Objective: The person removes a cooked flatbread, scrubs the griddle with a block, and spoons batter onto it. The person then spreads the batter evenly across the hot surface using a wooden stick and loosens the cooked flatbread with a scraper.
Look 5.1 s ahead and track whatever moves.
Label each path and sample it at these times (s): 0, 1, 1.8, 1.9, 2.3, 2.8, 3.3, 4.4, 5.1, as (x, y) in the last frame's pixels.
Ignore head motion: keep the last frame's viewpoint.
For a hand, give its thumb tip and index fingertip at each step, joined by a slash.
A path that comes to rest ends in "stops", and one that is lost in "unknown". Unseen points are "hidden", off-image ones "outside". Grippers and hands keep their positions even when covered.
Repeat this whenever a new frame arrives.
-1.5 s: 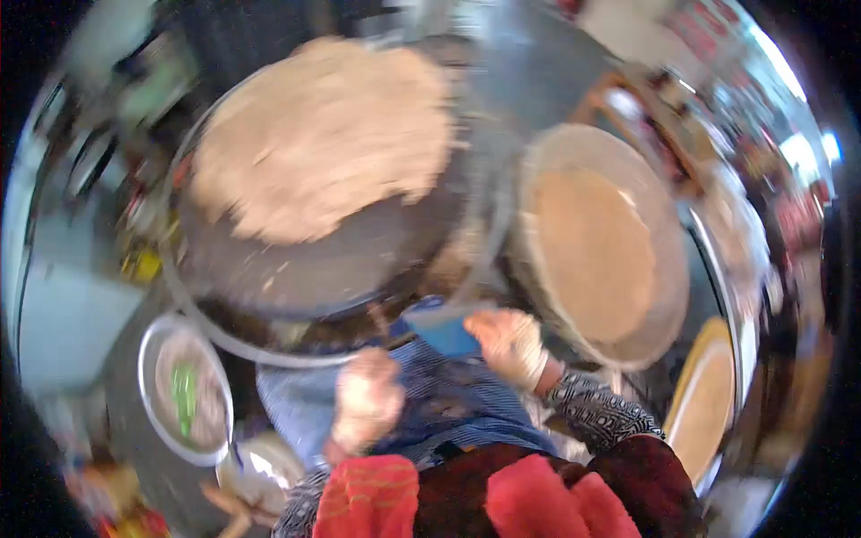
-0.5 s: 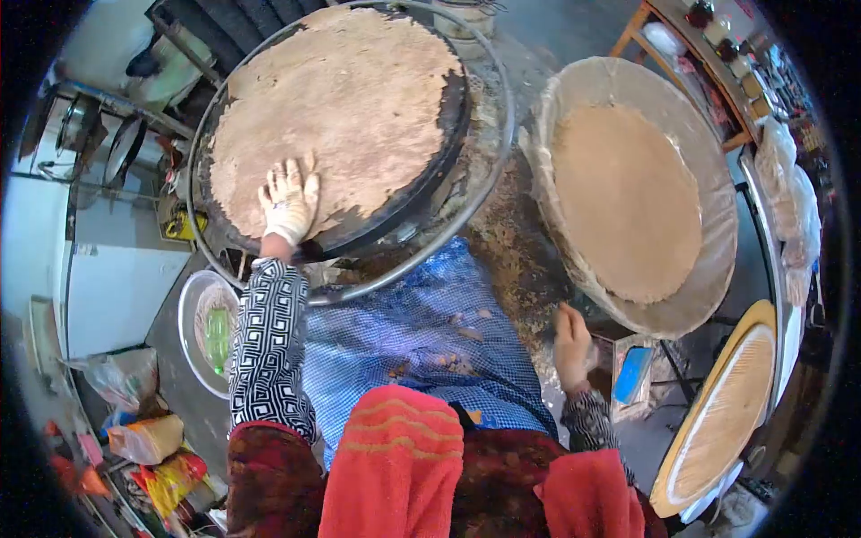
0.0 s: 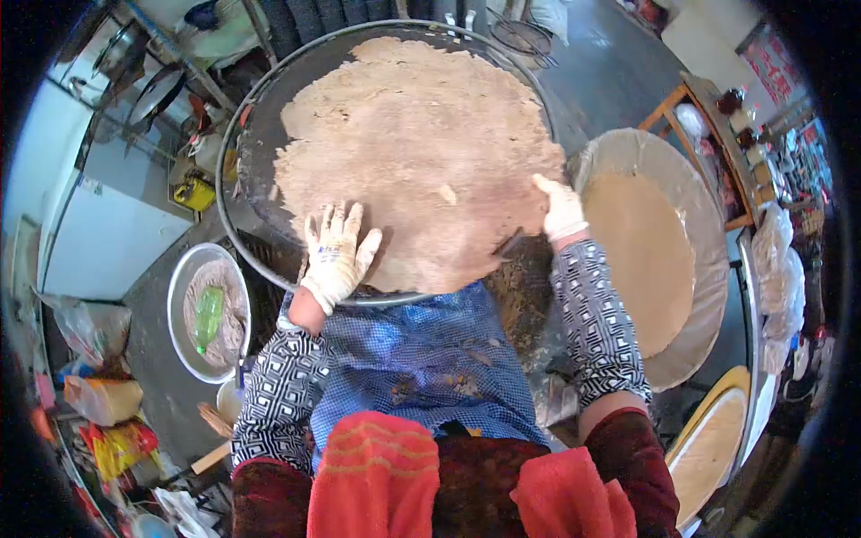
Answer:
large cooked flatbread: (417, 161) (646, 258) (618, 266) stops
long orange-brown wooden spreading stick: hidden hidden (284, 475) (284, 475) (273, 458) (305, 437) (298, 422) (616, 291) (471, 249)
pale flat wooden stick: hidden hidden (291, 479) (291, 479) (276, 457) (318, 440) (310, 446) hidden (297, 475)
round black rotating griddle with metal ring: (390, 155) (381, 138) (368, 145) (368, 145) (368, 145) (368, 145) (368, 145) (372, 153) (349, 160)
left hand: (377, 239)/(359, 208) (296, 290)/(293, 272) (534, 398)/(519, 381) (506, 421)/(496, 400) (291, 471)/(280, 467) (286, 469)/(293, 455) (295, 464)/(283, 448) (334, 298)/(325, 288) (300, 285)/(304, 282)
right hand: (543, 192)/(536, 179) (606, 296)/(605, 298) (583, 265)/(588, 273) (547, 270)/(552, 263) (305, 410)/(302, 406) (294, 455)/(290, 439) (294, 437)/(302, 438) (589, 337)/(575, 334) (484, 340)/(471, 359)

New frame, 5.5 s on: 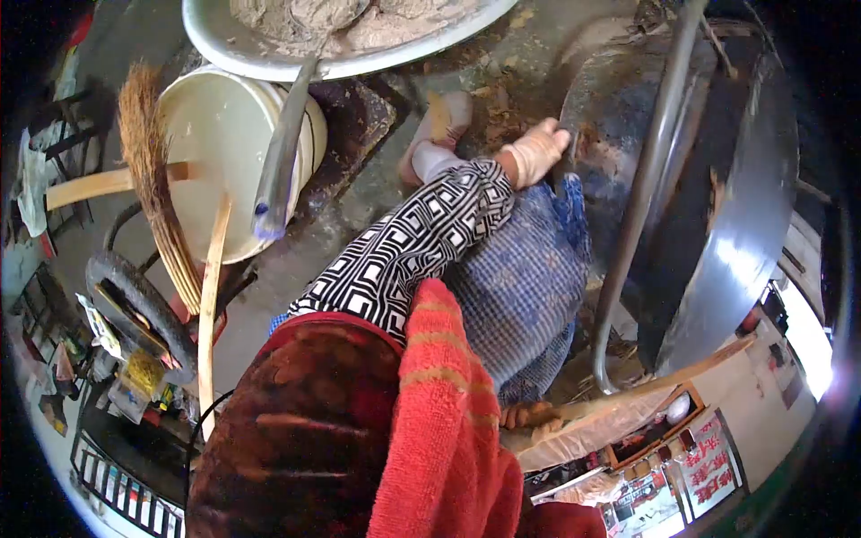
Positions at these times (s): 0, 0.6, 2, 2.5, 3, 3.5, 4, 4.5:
long orange-brown wooden spreading stick: hidden hidden hidden hidden (641, 399) (633, 386) (638, 381) (621, 392)
small torn scrap of flatbread: hidden hidden hidden (407, 109) (424, 78) (391, 500) (437, 522) (437, 522)
left hand: (569, 137)/(558, 131) (579, 130)/(555, 121) (473, 135)/(434, 107) (458, 121)/(431, 110) (449, 99)/(447, 95) outside (596, 536)/(625, 513) (583, 335)/(596, 321)

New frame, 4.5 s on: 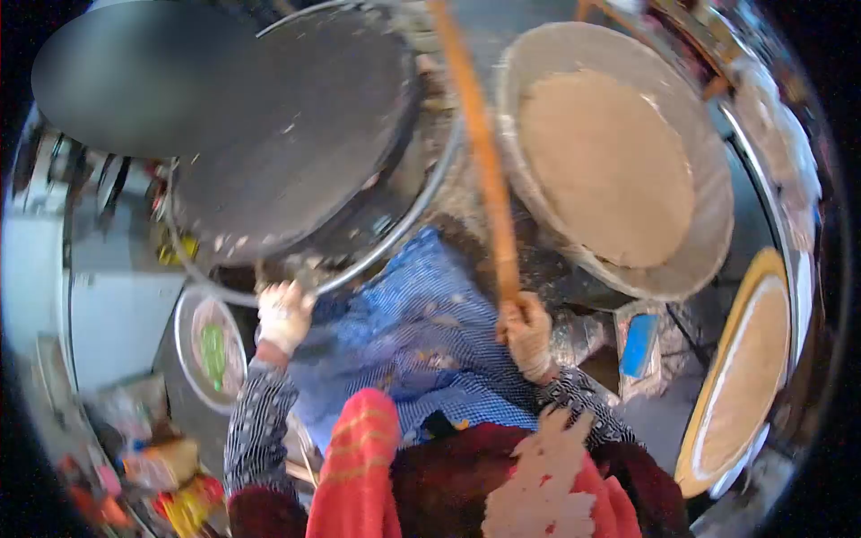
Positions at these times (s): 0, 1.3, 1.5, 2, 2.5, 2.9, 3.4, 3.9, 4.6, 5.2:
long orange-brown wooden spreading stick: (487, 161) hidden hidden hidden hidden hidden hidden hidden hidden (263, 438)
gray square scrubbing pad: hidden (566, 338) (560, 342) (544, 353) (373, 153) (278, 193) (356, 119) (259, 221) (218, 239) (401, 66)
round black rotating griddle with metal ring: (289, 137) (288, 143) (288, 143) (288, 143) (288, 143) (288, 143) (278, 143) (240, 159) (240, 159) (282, 146)
left hand: (308, 299)/(298, 292) (282, 335)/(268, 328) (284, 343)/(267, 337) (282, 359)/(259, 354) (280, 361)/(257, 357) (275, 361)/(249, 354) (227, 298)/(225, 293) (420, 308)/(415, 282) (258, 340)/(233, 314) (246, 300)/(233, 285)
right hand: (503, 301)/(502, 302) (553, 327)/(562, 314) (566, 313)/(574, 298) (551, 356)/(558, 364) (373, 261)/(383, 253) (234, 237)/(237, 205) (317, 138)/(322, 106) (236, 252)/(230, 222) (200, 275)/(191, 244) (370, 60)/(390, 34)

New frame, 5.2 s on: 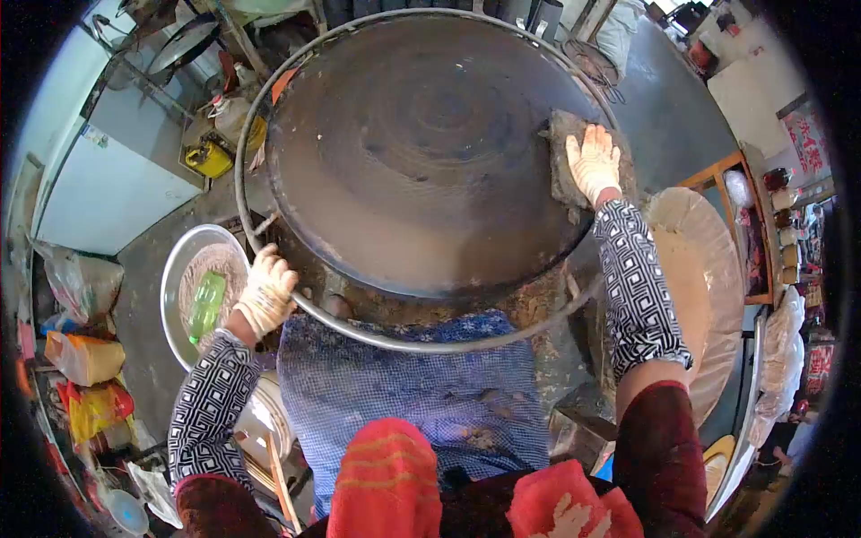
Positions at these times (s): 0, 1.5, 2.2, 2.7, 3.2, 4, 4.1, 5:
long orange-brown wooden spreading stick: (273, 464) hidden hidden hidden hidden (284, 484) (283, 470) (254, 429)
gray square scrubbing pad: (581, 161) (377, 126) (486, 265) (575, 429) (555, 469) hidden hidden hidden
left hand: (301, 297)/(297, 276) (276, 316)/(257, 280) (401, 343)/(406, 313) (567, 479)/(565, 454) (444, 517)/(449, 499) (279, 518)/(274, 513) (281, 503)/(292, 499) (272, 481)/(292, 482)
right hand: (569, 140)/(592, 127) (335, 122)/(357, 96) (431, 270)/(454, 221) (554, 472)/(585, 446) (571, 469)/(569, 461) (327, 325)/(353, 310) (402, 333)/(418, 317) (339, 495)/(348, 485)

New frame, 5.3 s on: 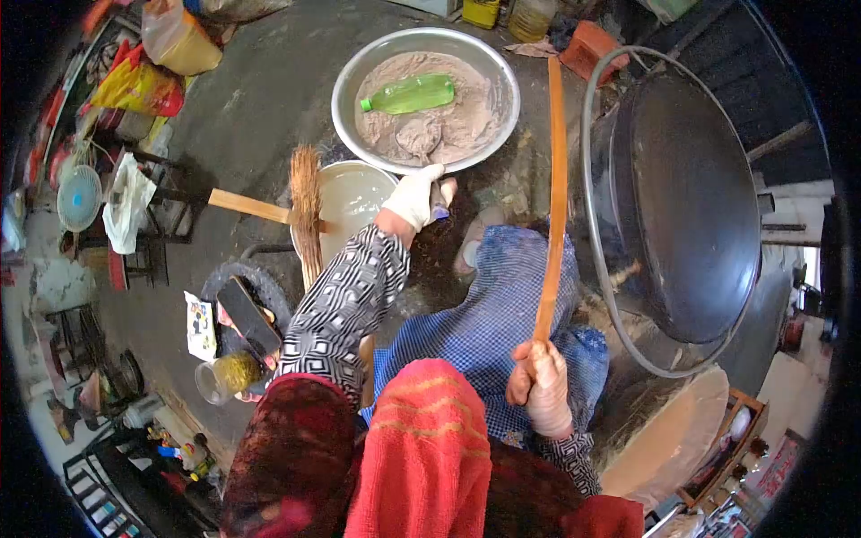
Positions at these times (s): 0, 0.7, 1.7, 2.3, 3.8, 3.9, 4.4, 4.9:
long orange-brown wooden spreading stick: (557, 215) (621, 248) (630, 249) (695, 290) (724, 326) (733, 332) (662, 297) (700, 293)
metal ladle with blue handle: (428, 164) (393, 153) (478, 151) (439, 154) (707, 298) (701, 291) (445, 166) (425, 164)
left hand: (440, 167)/(449, 179) (374, 182)/(369, 176) (474, 159)/(472, 169) (420, 169)/(419, 155) (639, 294)/(669, 288) (635, 291)/(660, 277) (425, 211)/(426, 181) (415, 195)/(412, 173)
right hand: (536, 351)/(522, 355) (567, 361)/(555, 364) (571, 356)/(557, 353) (632, 359)/(625, 355) (667, 351)/(665, 352) (679, 358)/(678, 356) (642, 384)/(640, 387) (661, 352)/(651, 358)

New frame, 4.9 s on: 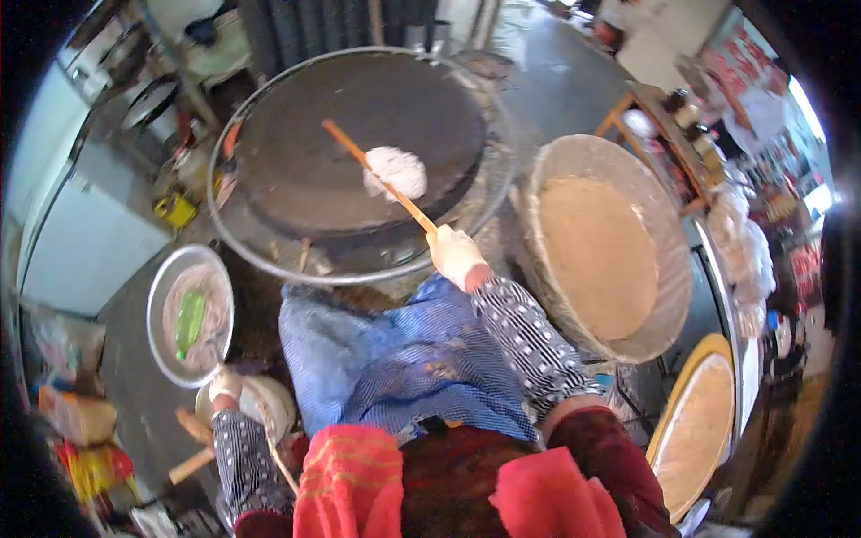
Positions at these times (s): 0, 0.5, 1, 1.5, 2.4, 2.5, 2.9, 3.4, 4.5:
long orange-brown wooden spreading stick: (383, 182) (389, 177) (388, 166) (411, 161) (414, 161) (385, 181) (429, 169) (411, 166) (405, 161)
metal ladle with blue handle: (215, 352) (222, 369) stops
left hand: (233, 371)/(222, 362) (380, 297)/(360, 273) (379, 303)/(358, 273) (370, 299)/(347, 272) (318, 286)/(300, 270) (312, 286)/(294, 269) (365, 301)/(343, 278) (345, 300)/(324, 276) (351, 298)/(329, 272)
right hand: (421, 243)/(433, 251) (427, 234)/(441, 237) (440, 221)/(454, 224) (457, 213)/(469, 213) (458, 212)/(470, 213) (455, 224)/(469, 223) (466, 214)/(478, 215) (460, 214)/(473, 217) (456, 211)/(469, 213)

